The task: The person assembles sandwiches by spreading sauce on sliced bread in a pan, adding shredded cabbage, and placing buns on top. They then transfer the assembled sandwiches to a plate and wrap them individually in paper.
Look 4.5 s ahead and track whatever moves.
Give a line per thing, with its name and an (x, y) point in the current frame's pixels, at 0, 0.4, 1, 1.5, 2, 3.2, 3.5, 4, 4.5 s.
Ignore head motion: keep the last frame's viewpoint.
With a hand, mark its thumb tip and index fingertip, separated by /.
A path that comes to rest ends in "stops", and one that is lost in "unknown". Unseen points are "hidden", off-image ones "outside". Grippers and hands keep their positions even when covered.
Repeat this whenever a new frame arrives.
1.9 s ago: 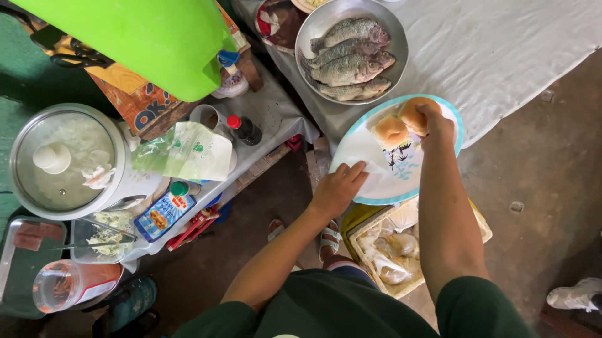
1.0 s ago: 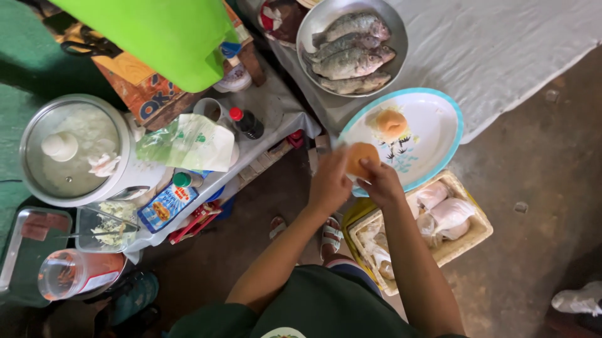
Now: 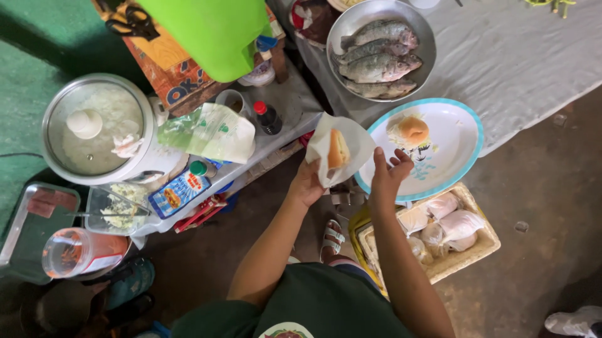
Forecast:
white paper sandwich bag: (340, 148) (325, 153) (316, 153) (328, 166) (334, 176) (281, 153) (287, 161) (308, 150) (403, 123)
left hand: (319, 161)/(324, 144) (311, 166)/(315, 145) (308, 175)/(313, 149) (331, 178)/(331, 116) (325, 158)/(327, 151) (271, 148)/(270, 142) (264, 142)/(264, 135) (297, 123)/(293, 118) (353, 126)/(354, 122)
right hand: (380, 152)/(398, 152) (361, 157)/(354, 153) (341, 150)/(346, 148) (333, 159)/(348, 138) (367, 159)/(375, 149) (317, 169)/(330, 133) (321, 160)/(322, 156) (351, 176)/(346, 160) (417, 172)/(413, 183)

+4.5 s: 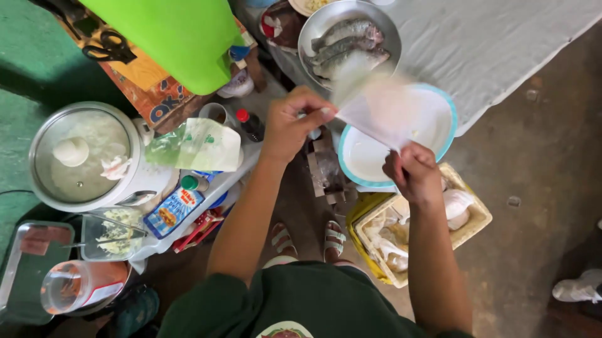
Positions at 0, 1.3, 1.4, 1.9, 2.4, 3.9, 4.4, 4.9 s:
white paper sandwich bag: (378, 106) (394, 230) (390, 227) (384, 224) (381, 228) (381, 223) stops
sandwich wrapped in white paper: hidden (383, 254) (383, 254) (383, 254) (383, 254) (388, 241) (380, 239) (391, 237)
small clear plastic bag of food: hidden (399, 262) (399, 262) (399, 262) (399, 262) (399, 262) (429, 230) (445, 218)
left hand: (331, 114)/(331, 110) (385, 228)/(383, 226) (379, 225)/(378, 225) (373, 232)/(372, 229) (371, 240)/(369, 242) (392, 241)/(386, 228) (379, 249)/(377, 227) (386, 251)/(390, 228)
right hand: (399, 151)/(397, 162) (413, 222)/(412, 225) (407, 217)/(405, 220) (387, 221)/(394, 214) (404, 211)/(410, 206) (395, 263)/(406, 234) (430, 223)/(434, 226) (395, 217)/(389, 208)

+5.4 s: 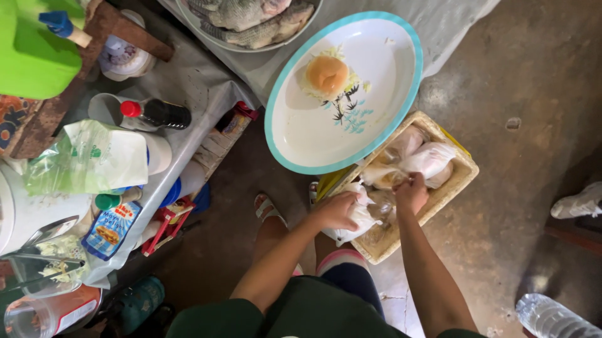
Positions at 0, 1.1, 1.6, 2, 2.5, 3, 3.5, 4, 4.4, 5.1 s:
white paper sandwich bag: hidden hidden hidden hidden hidden hidden (106, 163) (139, 155) (158, 180) (176, 195)
sandwich wrapped in white paper: (352, 220) (347, 222) (347, 222) (366, 236) (376, 226) (356, 240) stops
left hand: (355, 229)/(358, 199) (352, 227)/(351, 199) (352, 229)/(349, 201) (371, 242)/(370, 215) (381, 238)/(376, 216) (260, 196)/(256, 188) (127, 204)/(105, 194) (133, 184)/(116, 162) (156, 179)/(157, 173) (123, 188)/(90, 189)
right hand: (406, 179)/(406, 175) (379, 213)/(388, 200) (395, 207)/(391, 202) (397, 203)/(401, 185) (397, 209)/(397, 190) (323, 161)/(329, 164) (153, 160)/(171, 165) (166, 144)/(178, 148) (156, 141)/(156, 131) (195, 169)/(193, 160)

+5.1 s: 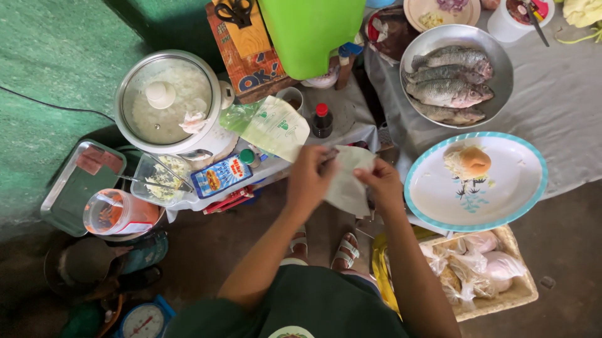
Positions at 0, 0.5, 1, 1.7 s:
white paper sandwich bag: (348, 180) (365, 192) (382, 194) (392, 176)
left hand: (331, 157)/(319, 146) (346, 171)/(347, 164) (378, 177)/(388, 159) (384, 181)/(394, 169)
right hand: (360, 170)/(359, 164) (382, 176)/(392, 177) (380, 208)/(392, 183) (491, 158)/(491, 154)

